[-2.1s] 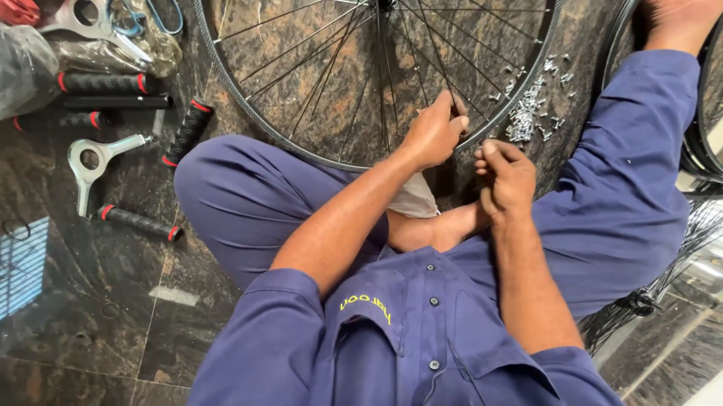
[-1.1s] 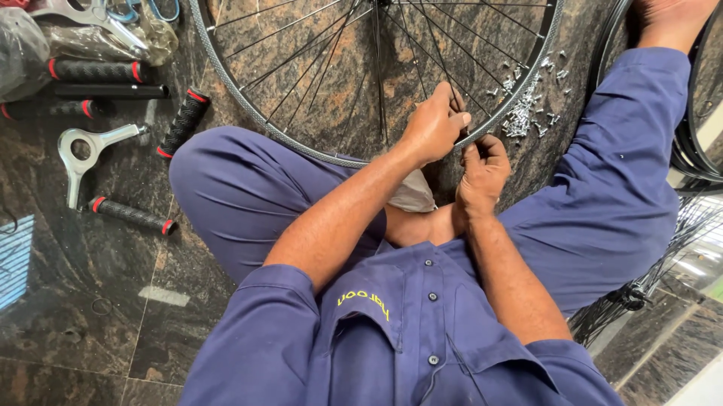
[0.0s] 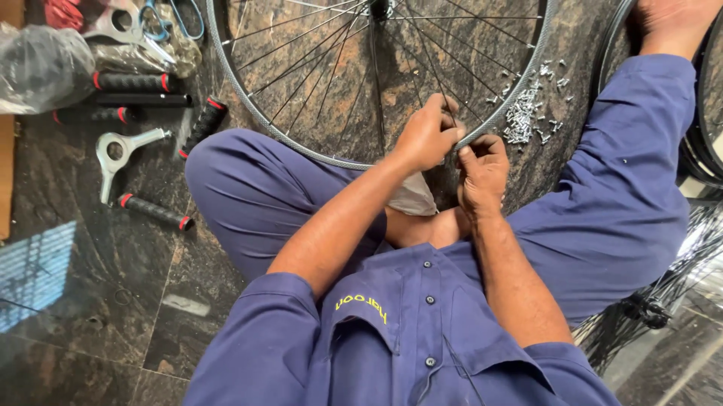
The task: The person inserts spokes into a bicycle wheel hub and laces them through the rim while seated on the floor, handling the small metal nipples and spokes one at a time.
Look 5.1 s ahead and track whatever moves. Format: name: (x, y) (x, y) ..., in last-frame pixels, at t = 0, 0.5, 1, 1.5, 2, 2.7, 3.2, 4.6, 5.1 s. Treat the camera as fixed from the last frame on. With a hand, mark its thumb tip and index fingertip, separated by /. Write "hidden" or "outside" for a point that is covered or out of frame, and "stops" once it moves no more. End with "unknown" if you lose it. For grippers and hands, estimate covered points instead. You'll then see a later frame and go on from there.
spoked bicycle wheel: (381, 9) (383, 5) (381, 5) (380, 6) (380, 4) (372, 2) outside outside outside
left hand: (463, 129)/(449, 110) (459, 112)/(465, 108) (455, 131)/(470, 120) (459, 130)/(471, 118) (458, 134)/(470, 121) (483, 99)/(487, 95) (488, 102)/(483, 96) (382, 13)/outside (387, 67)/(381, 52)
right hand: (462, 147)/(473, 141) (458, 144)/(467, 141) (457, 149)/(468, 143) (456, 150)/(467, 143) (465, 147)/(477, 133) (480, 126)/(490, 119) (489, 114)/(497, 102) (500, 104)/(519, 87) (497, 102)/(518, 83)

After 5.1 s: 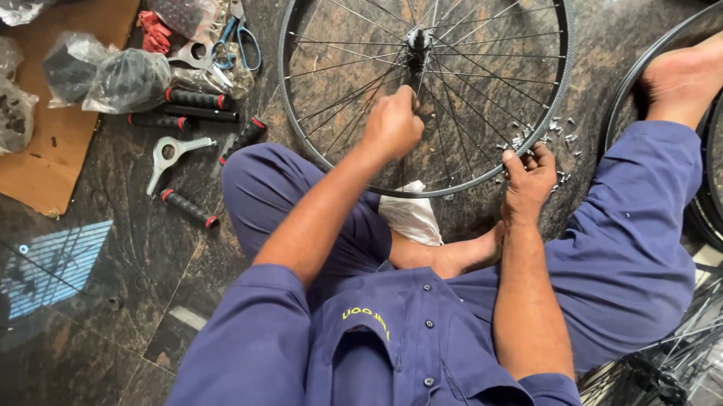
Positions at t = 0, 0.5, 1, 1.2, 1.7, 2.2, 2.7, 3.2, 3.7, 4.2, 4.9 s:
spoked bicycle wheel: (419, 51) (418, 49) (420, 50) (419, 50) (419, 53) (413, 55) (408, 66) (388, 66) (384, 74) stops
small silver spoke nipple: hidden hidden hidden hidden hidden hidden hidden (483, 184) (462, 187) hidden hidden
left hand: (413, 114)/(408, 102) (424, 77)/(406, 73) (427, 81)/(421, 80) (429, 81)/(424, 81) (401, 127)/(386, 126) (417, 155)/(406, 141) (449, 176)/(438, 170) (452, 151)/(442, 158) (455, 157)/(442, 162) stops
right hand: (509, 154)/(528, 140) (508, 152)/(530, 139) (508, 153)/(531, 140) (510, 152)/(530, 139) (523, 143)/(542, 130) (517, 143)/(535, 127) (524, 133)/(536, 124) (486, 200)/(483, 190) (468, 193)/(468, 189) (457, 187)/(462, 181) (455, 186)/(461, 186)

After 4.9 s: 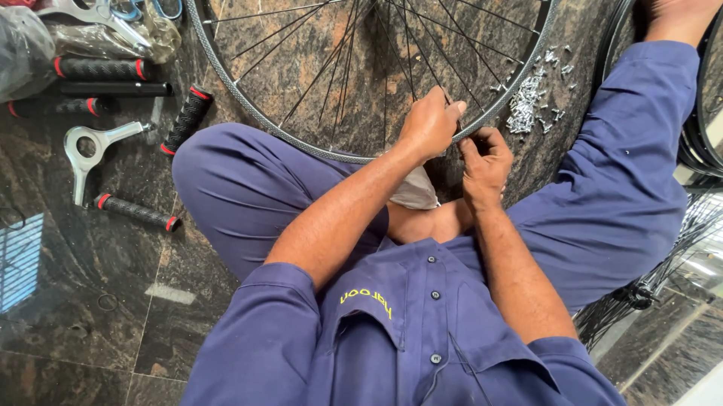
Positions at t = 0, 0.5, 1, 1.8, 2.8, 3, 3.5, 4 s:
spoked bicycle wheel: (369, 1) (375, 1) outside outside outside outside outside (388, 3)
left hand: (462, 105)/(445, 112) (457, 122)/(465, 106) (454, 121)/(468, 101) (455, 121)/(473, 105) (451, 122)/(469, 109) (451, 121)/(470, 109) (422, 78)/(410, 73) (466, 119)/(456, 116)
right hand: (463, 138)/(469, 136) (461, 135)/(471, 129) (456, 135)/(465, 128) (457, 140)/(469, 128) (474, 131)/(469, 122) (474, 130)/(469, 121) (484, 120)/(482, 110) (492, 147)/(498, 136)

